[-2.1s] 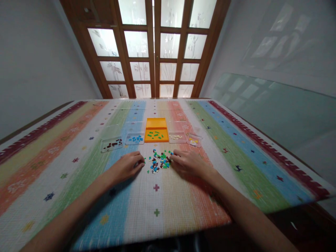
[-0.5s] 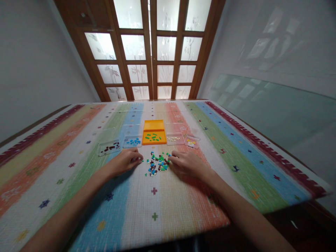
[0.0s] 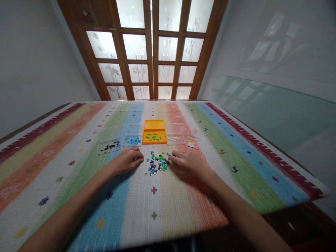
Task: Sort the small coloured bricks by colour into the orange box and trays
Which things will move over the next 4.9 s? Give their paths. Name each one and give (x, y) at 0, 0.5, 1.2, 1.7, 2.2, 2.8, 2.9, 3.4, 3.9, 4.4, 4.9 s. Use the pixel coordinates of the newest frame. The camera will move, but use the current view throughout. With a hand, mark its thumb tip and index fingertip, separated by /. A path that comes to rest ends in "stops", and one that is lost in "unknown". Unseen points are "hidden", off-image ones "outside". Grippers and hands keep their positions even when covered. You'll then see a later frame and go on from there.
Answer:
small green brick: (148, 160) (148, 160) (148, 160) (147, 159) (154, 136) (161, 135) (161, 135) hidden hidden hidden hidden
small cream brick: hidden hidden hidden hidden hidden hidden hidden hidden hidden (149, 156) (173, 136)
left hand: (143, 159)/(143, 162) (145, 159)/(145, 163) (145, 161)/(150, 161) (145, 159)/(147, 162) (152, 137)/(153, 139) (161, 134)/(160, 138) (161, 133)/(159, 138) (149, 154)/(149, 157) (147, 165)/(147, 166) (146, 158)/(148, 163) (144, 157)/(147, 158)
right hand: (173, 162)/(172, 164) (172, 162)/(171, 163) (172, 162)/(171, 164) (172, 163)/(171, 164) (172, 163)/(171, 164) (172, 163)/(171, 164) (172, 163)/(170, 164) (171, 163)/(170, 164) (161, 163)/(158, 164) (151, 160)/(151, 160) (173, 137)/(173, 139)

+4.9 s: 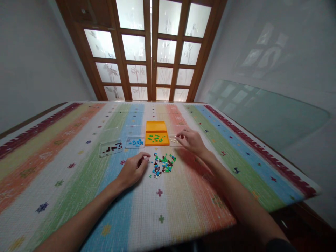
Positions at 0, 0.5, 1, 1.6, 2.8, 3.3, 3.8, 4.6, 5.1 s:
small green brick: (166, 155) (166, 155) (166, 155) (165, 155) (164, 138) hidden hidden hidden hidden
small green brick: (156, 155) (156, 155) (156, 155) (156, 155) (156, 155) (156, 155) (159, 154) (164, 139) hidden
right hand: (177, 139)/(176, 141) (184, 140)/(182, 141) (181, 143)/(178, 144) (169, 156)/(165, 158) (168, 141)/(165, 141) (159, 159)/(156, 160) (162, 154)/(160, 156) (168, 141)/(165, 142) (171, 155)/(171, 156)

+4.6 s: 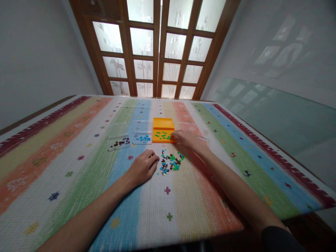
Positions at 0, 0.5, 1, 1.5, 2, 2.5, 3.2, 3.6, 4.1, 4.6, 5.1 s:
small green brick: hidden hidden (174, 150) (172, 145) (167, 132) (168, 133) hidden hidden hidden hidden hidden
small cream brick: hidden hidden hidden hidden hidden hidden hidden hidden (174, 159) (175, 157) (191, 139)
right hand: (176, 139)/(172, 140) (179, 153)/(178, 154) (177, 151)/(174, 150) (176, 147)/(173, 146) (170, 135)/(165, 134) (173, 134)/(167, 134) (177, 159)/(172, 159) (179, 163)/(174, 165) (179, 162)/(175, 163) (177, 160)/(175, 162) (193, 140)/(191, 141)

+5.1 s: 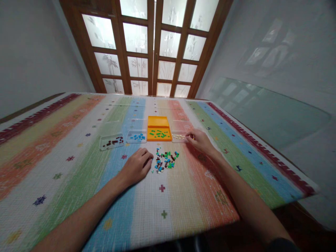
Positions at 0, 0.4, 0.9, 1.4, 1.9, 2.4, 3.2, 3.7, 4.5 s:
small cream brick: hidden hidden hidden hidden (159, 156) (185, 135) hidden hidden hidden
right hand: (188, 138)/(186, 139) (188, 136)/(186, 138) (189, 137)/(187, 138) (167, 152)/(165, 152) (161, 156)/(161, 157) (186, 136)/(184, 137) (167, 156)/(164, 158) (163, 161)/(159, 163) (156, 160)/(157, 162)

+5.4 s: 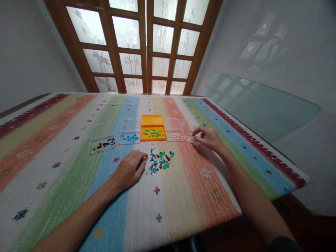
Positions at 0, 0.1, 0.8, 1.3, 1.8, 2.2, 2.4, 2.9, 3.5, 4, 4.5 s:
dark brown brick: hidden hidden hidden hidden hidden hidden hidden hidden (156, 167) (117, 138) (104, 140)
left hand: (145, 161)/(148, 160) (145, 161)/(148, 160) (150, 169)/(156, 167) (151, 169)/(155, 165) (149, 166)/(153, 163) (148, 165)/(151, 164) (148, 165)/(151, 164) (148, 165)/(151, 164) (156, 170)/(158, 167) (115, 141)/(116, 140) (101, 140)/(103, 142)
right hand: (194, 136)/(193, 137) (195, 137)/(193, 137) (171, 159)/(163, 159) (174, 160)/(168, 160) (174, 159)/(168, 161) (171, 159)/(167, 160) (171, 160)/(168, 160) (169, 158)/(169, 158) (160, 169)/(159, 171) (167, 159)/(165, 161) (169, 158)/(167, 160)

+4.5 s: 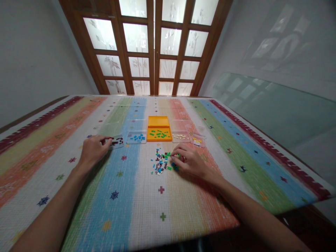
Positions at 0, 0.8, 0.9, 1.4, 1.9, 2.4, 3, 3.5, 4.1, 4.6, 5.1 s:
dark brown brick: hidden hidden hidden hidden (162, 166) (149, 153) (108, 141) hidden hidden hidden hidden
dark brown brick: hidden hidden hidden hidden hidden hidden hidden hidden hidden (157, 159) (146, 149)
left hand: (111, 139)/(112, 141) (129, 144)/(131, 143) (140, 150)/(142, 149) (151, 160)/(154, 159) (161, 168)/(163, 167) (145, 155)/(147, 156) (108, 142)/(106, 144) (105, 136)/(105, 139) (155, 163)/(157, 162) (156, 162)/(157, 162) (142, 151)/(144, 152)
right hand: (174, 158)/(172, 160) (176, 154)/(174, 155) (174, 156)/(173, 157) (173, 157)/(172, 158) (166, 166)/(164, 167) (167, 161)/(165, 162) (170, 160)/(169, 163) stops

